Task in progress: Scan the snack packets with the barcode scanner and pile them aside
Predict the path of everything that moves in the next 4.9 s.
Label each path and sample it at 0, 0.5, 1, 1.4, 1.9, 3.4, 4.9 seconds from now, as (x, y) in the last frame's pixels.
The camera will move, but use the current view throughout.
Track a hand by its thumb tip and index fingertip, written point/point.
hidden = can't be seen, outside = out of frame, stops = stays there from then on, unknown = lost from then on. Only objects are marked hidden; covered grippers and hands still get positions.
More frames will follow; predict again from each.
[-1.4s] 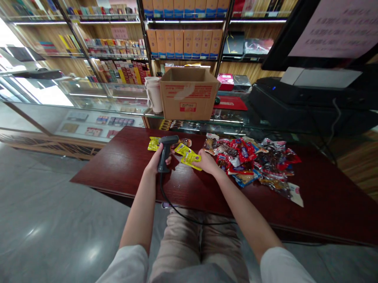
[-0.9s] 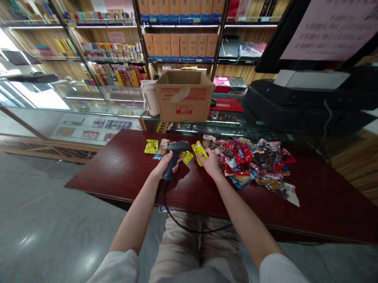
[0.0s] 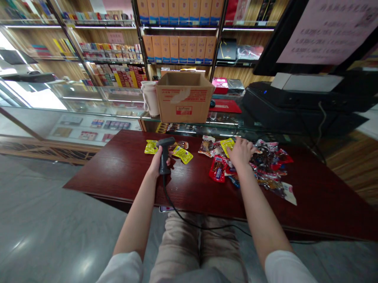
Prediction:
black barcode scanner: (165, 153) (162, 151) (169, 154) (174, 158) (169, 155) (154, 152) (156, 149)
yellow snack packet: (183, 154) (181, 153) (198, 152) (197, 154) (209, 146) (238, 143) (238, 143)
clear snack packet with white top: (180, 145) (180, 145) (180, 145) (180, 145) (180, 145) (192, 136) (232, 135)
left hand: (162, 143)/(172, 149) (157, 143)/(168, 149) (167, 146)/(177, 150) (173, 150)/(182, 155) (167, 146)/(176, 151) (150, 145)/(159, 147) (154, 141)/(163, 146)
right hand: (229, 145)/(235, 140) (183, 156)/(190, 153) (197, 157)/(201, 157) (194, 160)/(197, 159) (207, 151)/(211, 149) (196, 147)/(200, 146) (235, 148)/(238, 142)

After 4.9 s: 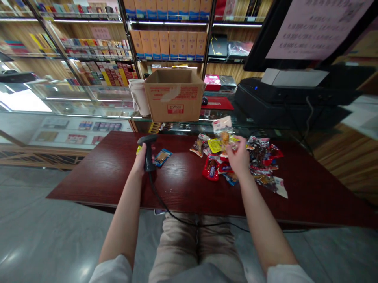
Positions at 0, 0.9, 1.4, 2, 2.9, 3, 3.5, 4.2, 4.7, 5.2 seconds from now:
black barcode scanner: (148, 150) (151, 147) (154, 149) (158, 151) (162, 153) (164, 154) (166, 154) (167, 154) (169, 155) (164, 154)
yellow snack packet: (139, 149) (139, 149) (158, 150) (176, 152) stops
clear snack packet with white top: (224, 134) (240, 145) stops
blue-edged snack packet: (162, 157) (162, 157) (177, 153) (188, 157) (197, 145) (199, 144) (203, 151) (191, 151) (189, 150) (217, 144)
right hand: (227, 146)/(231, 140) (171, 164)/(167, 156) (176, 157)/(179, 154) (184, 162)/(190, 147) (199, 148)/(199, 145) (201, 147)/(201, 145) (201, 146)/(198, 150) (192, 150)/(195, 149) (192, 151)/(194, 148) (223, 142)/(224, 136)

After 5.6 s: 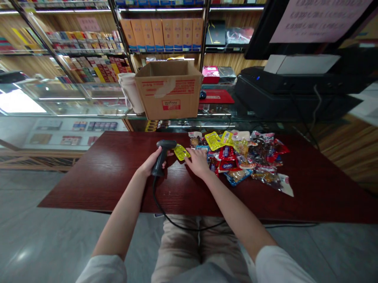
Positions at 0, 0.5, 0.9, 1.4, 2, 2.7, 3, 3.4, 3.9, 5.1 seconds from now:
black barcode scanner: (162, 155) (156, 152) (160, 153) (163, 155) (163, 154) (204, 152) (243, 169) (269, 174) (250, 169) (242, 171)
yellow snack packet: (181, 153) (179, 153) (187, 146) (186, 147) (238, 140) (269, 169) (269, 169) (248, 165) (228, 159) (175, 155)
left hand: (162, 146)/(170, 152) (154, 143)/(164, 147) (157, 146)/(168, 149) (160, 148)/(171, 151) (162, 147)/(170, 150) (209, 147)/(202, 148) (234, 165)/(225, 157) (229, 160)/(215, 154) (211, 158)/(204, 150) (172, 155)/(167, 150)
right hand: (185, 157)/(185, 151) (180, 159)/(186, 148) (190, 153)/(188, 148) (189, 154)/(187, 149) (241, 145)/(241, 141) (223, 159)/(221, 151) (236, 177)/(237, 168) (263, 179)/(263, 179) (246, 171)/(240, 170) (238, 172)/(232, 170)

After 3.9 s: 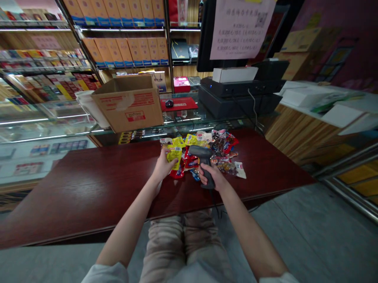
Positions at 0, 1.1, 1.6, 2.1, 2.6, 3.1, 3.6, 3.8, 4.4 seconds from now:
black barcode scanner: (204, 163) (200, 165) (201, 164) (202, 163) (197, 169) stops
yellow snack packet: (178, 142) (178, 142) (178, 142) (175, 143) (170, 160) (158, 158) (122, 162) (124, 166) (124, 166)
yellow snack packet: (174, 156) (137, 163) (110, 168) stops
left hand: (177, 160)/(170, 154) (142, 164)/(137, 160) (148, 152)/(146, 151) (180, 146)/(176, 142) (169, 162)/(167, 157) (158, 162)/(156, 157) (121, 166)/(109, 162) (160, 159)/(155, 157) (171, 162)/(169, 159)
right hand: (201, 165)/(198, 165) (196, 167)/(193, 167) (197, 165)/(194, 164) (199, 162)/(194, 163) (193, 169)/(191, 169) (194, 168)/(191, 167) (194, 167)/(194, 168) stops

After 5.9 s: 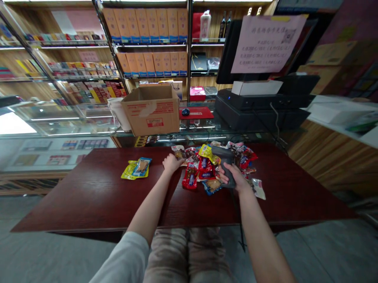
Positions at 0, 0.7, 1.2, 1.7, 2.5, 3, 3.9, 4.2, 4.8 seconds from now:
black barcode scanner: (226, 164) (213, 170) (212, 171) (217, 168) (219, 166) (214, 169) (213, 169) (214, 169) (225, 164)
clear packet with golden-brown snack: (178, 153) (184, 165) (186, 171) (147, 162) (138, 163) stops
red snack packet: (190, 177) (190, 177) (190, 177) (190, 177) (192, 176) (182, 159) (172, 156) (148, 161) (151, 162)
left hand: (184, 160)/(175, 158) (179, 176)/(174, 172) (184, 181)/(179, 177) (142, 166)/(140, 164) (196, 182)/(185, 171) (177, 166)/(179, 158) (165, 163)/(167, 156) (143, 162)/(142, 157) (184, 161)/(182, 157)
right hand: (223, 164)/(224, 169) (212, 172)/(211, 174) (210, 174)/(211, 177) (214, 169)/(209, 167) (217, 167)/(212, 165) (211, 170)/(209, 170) (210, 171)/(211, 173) (210, 171)/(211, 173) (221, 165)/(222, 167)

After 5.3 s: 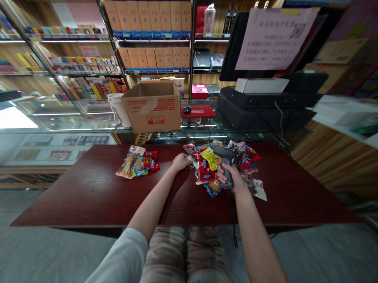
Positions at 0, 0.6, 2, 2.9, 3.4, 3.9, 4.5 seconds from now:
black barcode scanner: (225, 164) (221, 166) (212, 172) (224, 164) (223, 164) (222, 166) (206, 174)
clear packet with brown snack and red logo: (197, 168) (178, 158) (188, 168) (135, 165) stops
clear packet with dark snack: (190, 151) (190, 151) (190, 151) (190, 151) (191, 160) (178, 160) (178, 160)
left hand: (192, 162)/(188, 159) (177, 145)/(174, 147) (186, 164)/(184, 157) (170, 158)/(168, 152) (191, 165)/(186, 159) (172, 162)/(172, 157) (180, 165)/(171, 152)
right hand: (222, 164)/(219, 163) (218, 167)/(216, 167) (209, 175)/(213, 180) (220, 165)/(219, 165) (220, 165)/(217, 163) (218, 166)/(216, 165) (203, 176)/(199, 174)

